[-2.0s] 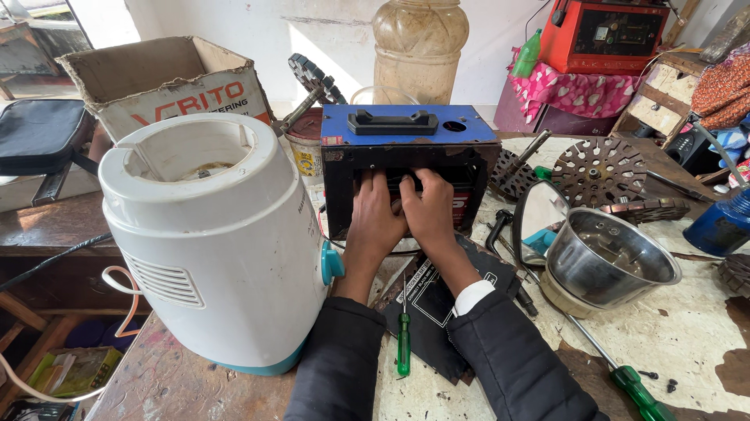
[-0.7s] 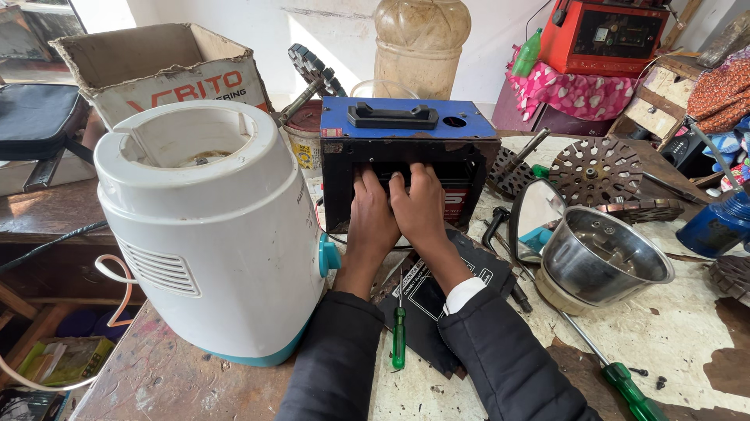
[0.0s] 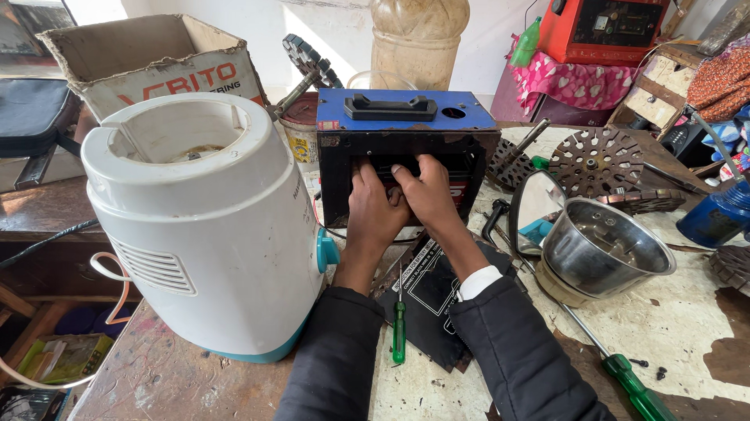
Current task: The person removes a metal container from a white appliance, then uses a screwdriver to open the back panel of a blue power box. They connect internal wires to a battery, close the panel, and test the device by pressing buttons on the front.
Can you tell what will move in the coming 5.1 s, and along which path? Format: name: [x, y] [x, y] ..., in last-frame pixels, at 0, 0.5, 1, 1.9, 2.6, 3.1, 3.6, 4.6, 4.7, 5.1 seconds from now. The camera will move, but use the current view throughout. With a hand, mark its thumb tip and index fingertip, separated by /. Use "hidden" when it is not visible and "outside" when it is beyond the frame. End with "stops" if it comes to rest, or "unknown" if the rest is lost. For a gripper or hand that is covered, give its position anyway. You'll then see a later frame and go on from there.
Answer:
left hand: [399, 189]/[368, 155] [400, 190]/[368, 156] [402, 189]/[370, 157] [406, 189]/[368, 153] [370, 176]/[361, 145] [325, 169]/[322, 162] [337, 171]/[333, 166] [336, 166]/[348, 180] [336, 167]/[342, 178] [332, 158]/[321, 151]
right hand: [396, 166]/[404, 174] [395, 169]/[393, 168] [395, 170]/[389, 161] [399, 170]/[388, 156] [442, 154]/[439, 159] [439, 170]/[515, 124] [469, 166]/[511, 108] [480, 148]/[511, 132] [472, 132]/[519, 105] [435, 121]/[518, 113]

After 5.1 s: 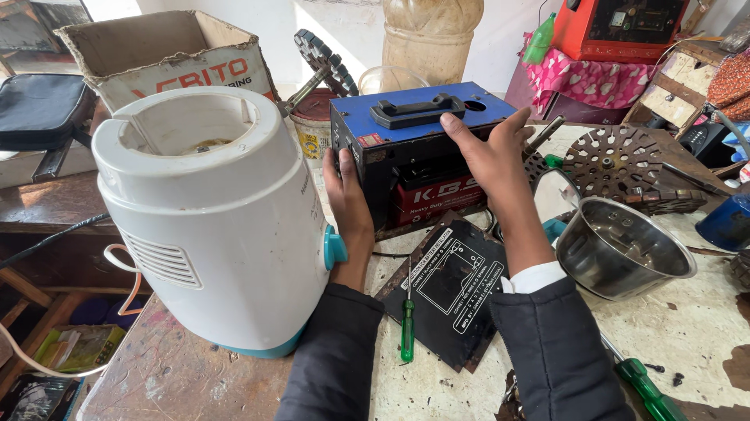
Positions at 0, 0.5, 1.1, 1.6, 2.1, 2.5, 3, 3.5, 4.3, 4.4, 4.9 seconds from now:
blue power box: [422, 154] [423, 162] [427, 169] [442, 173] [462, 181] [464, 185] [459, 194] [459, 202] [451, 190] [448, 189] [454, 176]
left hand: [342, 154]/[330, 147] [317, 160]/[350, 173] [337, 155]/[365, 158] [375, 179]/[402, 174] [393, 181]/[397, 190] [408, 176]/[382, 148] [388, 144]/[391, 146] [387, 152]/[385, 164] [359, 162]/[361, 175] [370, 166]/[368, 165] [339, 170]/[347, 187]
right hand: [446, 118]/[532, 110] [476, 118]/[502, 97] [467, 112]/[473, 127] [453, 126]/[474, 98] [499, 135]/[493, 98] [514, 142]/[494, 112] [490, 138]/[493, 130] [499, 131]/[507, 129] [556, 111]/[576, 143] [540, 128]/[567, 162] [525, 114]/[527, 122]

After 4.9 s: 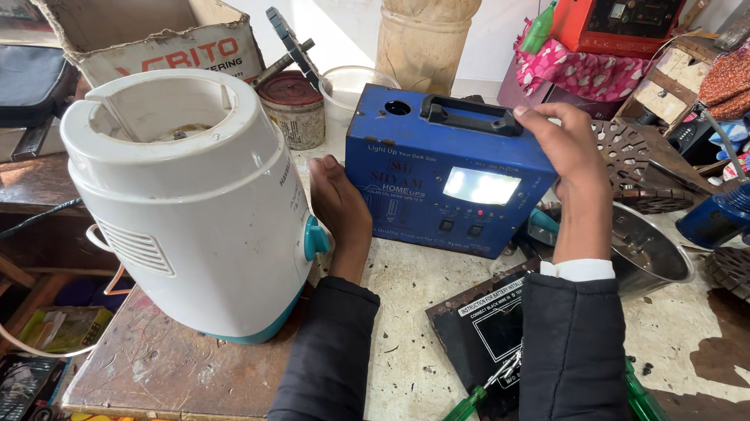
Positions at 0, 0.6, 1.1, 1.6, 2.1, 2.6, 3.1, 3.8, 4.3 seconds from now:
blue power box: [445, 167] [425, 148] [418, 151] [412, 150] [401, 141] stops
left hand: [331, 157]/[339, 175] [370, 152]/[344, 127] [433, 199]/[384, 135] [428, 200]/[376, 133] [414, 201]/[361, 117] [416, 198]/[368, 122] [417, 196]/[366, 122] [418, 194]/[366, 122] [420, 190]/[366, 121]
right hand: [518, 107]/[520, 115] [537, 103]/[505, 100] [486, 133]/[506, 109] [451, 161]/[498, 103] [435, 201]/[490, 108] [436, 199]/[477, 117] [438, 193]/[478, 118] [437, 201]/[475, 121] [450, 167]/[475, 121]

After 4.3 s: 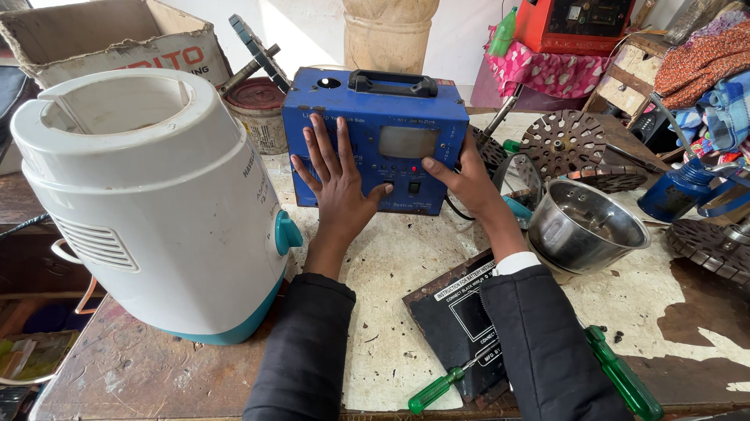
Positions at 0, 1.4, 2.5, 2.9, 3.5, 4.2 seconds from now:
left hand: [396, 188]/[337, 123] [393, 195]/[341, 125] [394, 195]/[342, 125] [393, 197]/[345, 129] [383, 192]/[340, 137] [372, 215]/[330, 164]
right hand: [423, 163]/[444, 118] [411, 190]/[445, 117] [416, 195]/[453, 111] [414, 194]/[454, 104] [407, 188]/[448, 104] [405, 207]/[452, 131]

